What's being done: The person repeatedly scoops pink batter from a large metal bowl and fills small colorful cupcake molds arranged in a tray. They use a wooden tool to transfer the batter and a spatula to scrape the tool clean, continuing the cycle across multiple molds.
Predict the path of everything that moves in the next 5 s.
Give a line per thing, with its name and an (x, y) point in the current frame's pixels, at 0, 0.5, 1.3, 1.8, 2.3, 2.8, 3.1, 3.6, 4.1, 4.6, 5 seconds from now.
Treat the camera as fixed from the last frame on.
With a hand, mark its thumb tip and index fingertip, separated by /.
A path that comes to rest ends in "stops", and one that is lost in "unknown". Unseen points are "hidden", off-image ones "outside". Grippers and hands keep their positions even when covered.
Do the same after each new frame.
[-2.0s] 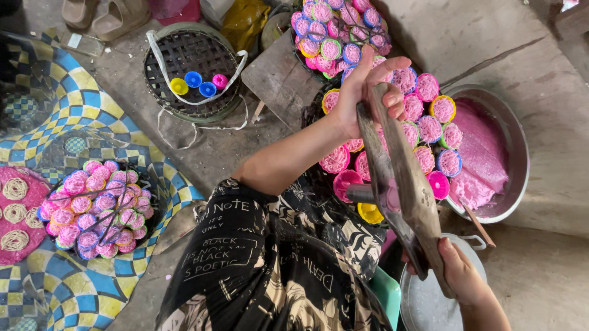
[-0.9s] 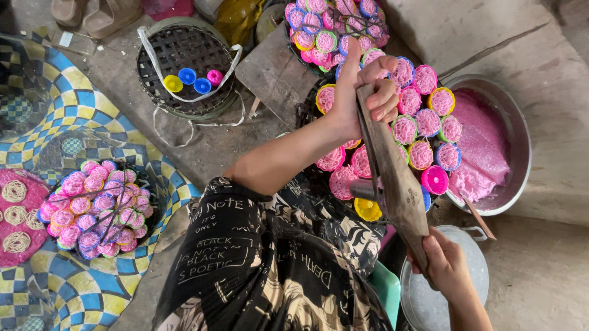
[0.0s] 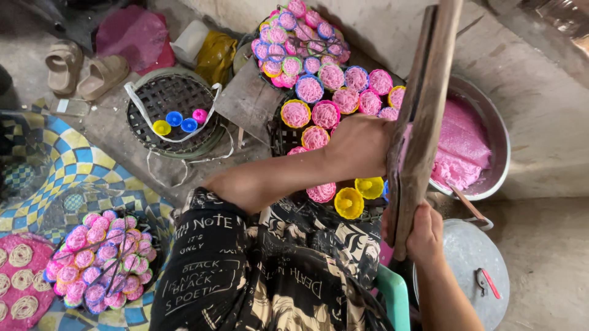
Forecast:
dark wooden press handle with metal barrel: (399, 156) (430, 191) (371, 64) (383, 88) (404, 63) (408, 63) (394, 67) (416, 92) (447, 111) (441, 115) (450, 137)
wooden press handle with white plunger: (421, 138) (518, 224) (475, 131) (451, 146) (469, 125) (471, 122) (457, 128) (456, 148) (458, 165) (450, 168) (436, 177)
wooden-handled spatula: (467, 203) hidden hidden (449, 189) (466, 194) (449, 196) (447, 195) (432, 195) (421, 187) (437, 198) (522, 183)
left hand: (397, 158)/(394, 141) (407, 193)/(411, 183) (398, 91)/(402, 79) (409, 92)/(412, 90) (433, 89)/(423, 83) (434, 93)/(425, 84) (423, 91)/(414, 86) (429, 122)/(432, 108) (450, 133)/(458, 112) (440, 138)/(450, 119) (443, 148)/(448, 136)
right hand: (422, 202)/(399, 201) (455, 207)/(485, 197) (474, 168)/(489, 150) (462, 198)/(465, 199) (495, 198)/(498, 203) (466, 202)/(470, 204) (468, 199)/(469, 201) (450, 201)/(450, 198) (436, 189)/(438, 191) (456, 205)/(457, 203) (549, 204)/(529, 200)

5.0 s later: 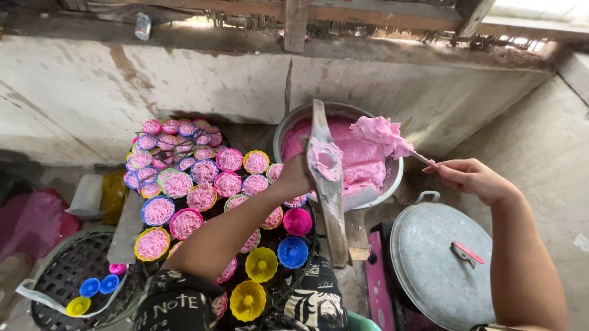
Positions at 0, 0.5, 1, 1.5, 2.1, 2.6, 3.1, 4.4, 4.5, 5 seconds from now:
dark wooden press handle with metal barrel: (326, 163) (353, 161) (345, 158) (342, 160) (331, 146) (353, 162) (338, 151) (349, 162) (344, 158) (350, 164)
wooden press handle with white plunger: (339, 202) (361, 212) (347, 198) (342, 198) (340, 190) (340, 195) (335, 193) (338, 195) (335, 194) (333, 192)
wooden-handled spatula: (417, 156) (409, 169) (438, 129) (381, 157) (412, 154) (420, 152) (457, 147) (392, 168) (402, 168) (408, 162)
left hand: (325, 175)/(324, 162) (349, 169)/(347, 163) (342, 165)/(338, 154) (344, 165)/(334, 160) (335, 153)/(331, 137) (348, 173)/(340, 161) (335, 164)/(327, 157) (345, 168)/(336, 163) stops
right hand: (437, 169)/(425, 173) (434, 172)/(422, 174) (452, 134)/(457, 121) (383, 150)/(381, 143) (426, 160)/(434, 147) (427, 150)/(444, 146) (464, 133)/(476, 118) (392, 163)/(391, 149) (410, 158)/(412, 146) (422, 154)/(425, 143)

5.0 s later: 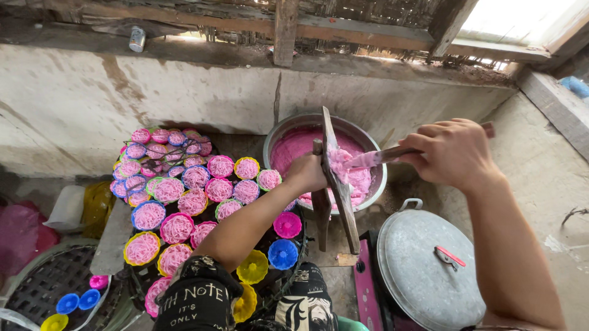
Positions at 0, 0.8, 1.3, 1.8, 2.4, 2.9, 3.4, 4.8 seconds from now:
dark wooden press handle with metal barrel: (337, 170) (321, 151) (326, 160) (317, 157) (275, 139) (272, 230) (261, 233) (281, 280)
wooden press handle with white plunger: (321, 198) (333, 198) (338, 212) (325, 216) (324, 204) (357, 238) (304, 234) (319, 254)
wooden-handled spatula: (387, 154) (377, 162) (373, 162) (373, 165) (358, 188) (341, 215) stops
left hand: (328, 176)/(321, 167) (324, 158)/(318, 149) (323, 164)/(323, 158) (322, 170)/(326, 154) (301, 159)/(299, 147) (274, 249)/(280, 224) (255, 254)/(247, 236) (201, 168)/(240, 165)
right hand: (402, 157)/(404, 147) (392, 173)/(402, 163) (379, 174)/(389, 167) (384, 178)/(391, 170) (376, 181)/(360, 173) (391, 260)/(328, 238) (294, 289)/(311, 218) (382, 293)/(343, 306)

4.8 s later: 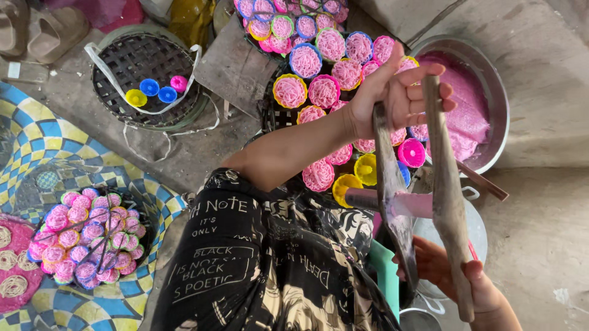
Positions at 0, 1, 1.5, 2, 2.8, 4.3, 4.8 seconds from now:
dark wooden press handle with metal barrel: (390, 198) (384, 199) (388, 203) (410, 173) (403, 167) (493, 201) (491, 221)
wooden press handle with white plunger: (448, 202) (417, 199) (419, 207) (446, 173) (426, 168) (514, 208) (512, 230)
left hand: (392, 46)/(441, 72) (364, 52)/(395, 80) (372, 53)/(408, 90) (407, 7)/(473, 25) (382, 27)/(421, 49) (264, 72)/(261, 72) (183, 97)/(165, 64)
right hand: (483, 265)/(406, 242) (445, 266)/(409, 253) (446, 274)/(409, 256) (468, 213)/(429, 216) (452, 205)/(433, 226) (504, 265)/(463, 242) (505, 281)/(463, 254)

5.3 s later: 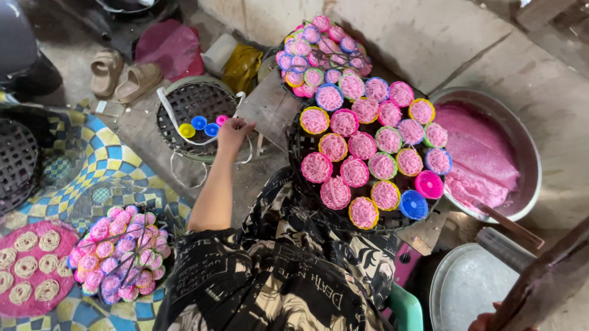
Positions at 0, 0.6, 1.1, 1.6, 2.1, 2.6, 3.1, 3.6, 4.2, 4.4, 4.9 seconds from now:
dark wooden press handle with metal barrel: (511, 280) (522, 269) (465, 139) (474, 196) (399, 139) (365, 75) (407, 72) (415, 69) (413, 77) (413, 79) (400, 94)
wooden press handle with white plunger: (548, 285) (556, 275) (495, 133) (570, 160) (573, 272) (484, 148) (479, 145) (482, 144) (480, 145) (482, 148) (478, 164)
wooden-handled spatula: (502, 221) (502, 221) (502, 221) (502, 221) (502, 221) (482, 204) (470, 193) (439, 183) (435, 187) (434, 193) (466, 209)
left hand: (257, 119)/(247, 122) (256, 112)/(269, 126) (432, 144)/(446, 98) (456, 189)/(466, 177) (381, 149)/(389, 142) (399, 97)/(404, 80) (431, 103)/(426, 84) (433, 102)/(426, 83) (433, 107)/(430, 89) (432, 109)/(430, 91) (421, 128)/(424, 109)
right hand: (545, 319)/(504, 298) (524, 278)/(500, 271) (474, 209)/(450, 203) (542, 158)/outside outside (482, 195)/(492, 179) (487, 198)/(485, 204) (451, 184)/(457, 186) (437, 186)/(439, 186) (440, 194)/(440, 192) (481, 217)/(479, 217)

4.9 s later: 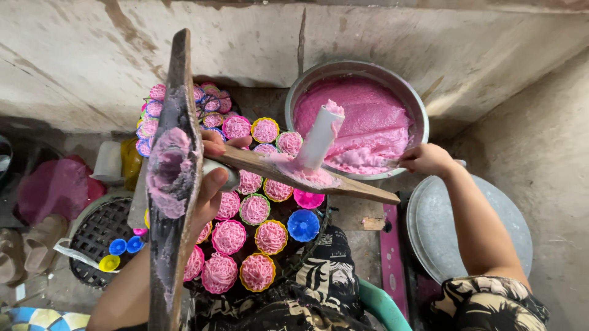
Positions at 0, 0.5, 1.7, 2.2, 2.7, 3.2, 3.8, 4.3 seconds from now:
dark wooden press handle with metal barrel: (172, 170) (353, 187) (362, 205) (350, 185) (364, 205) (356, 199) (331, 165) (321, 160)
wooden press handle with white plunger: (304, 174) (360, 228) (341, 249) (345, 237) (343, 252) (345, 243) (349, 221) (337, 221)
wooden-handled spatula: (391, 163) (487, 160) (413, 231) (494, 221) (470, 228) (419, 235) (405, 221) (382, 223)
left hand: (221, 183)/(217, 160) (352, 192)/(351, 173) (354, 203)/(351, 190) (342, 188)/(345, 174) (357, 209)/(353, 196) (351, 201)/(349, 192) (331, 169)/(324, 150) (320, 168)/(315, 158)
right hand: (402, 166)/(403, 165) (509, 174)/(508, 143) (411, 237)/(401, 224) (498, 240)/(505, 205) (469, 238)/(510, 233) (398, 239)/(385, 224) (417, 231)/(423, 218) (385, 234)/(396, 216)

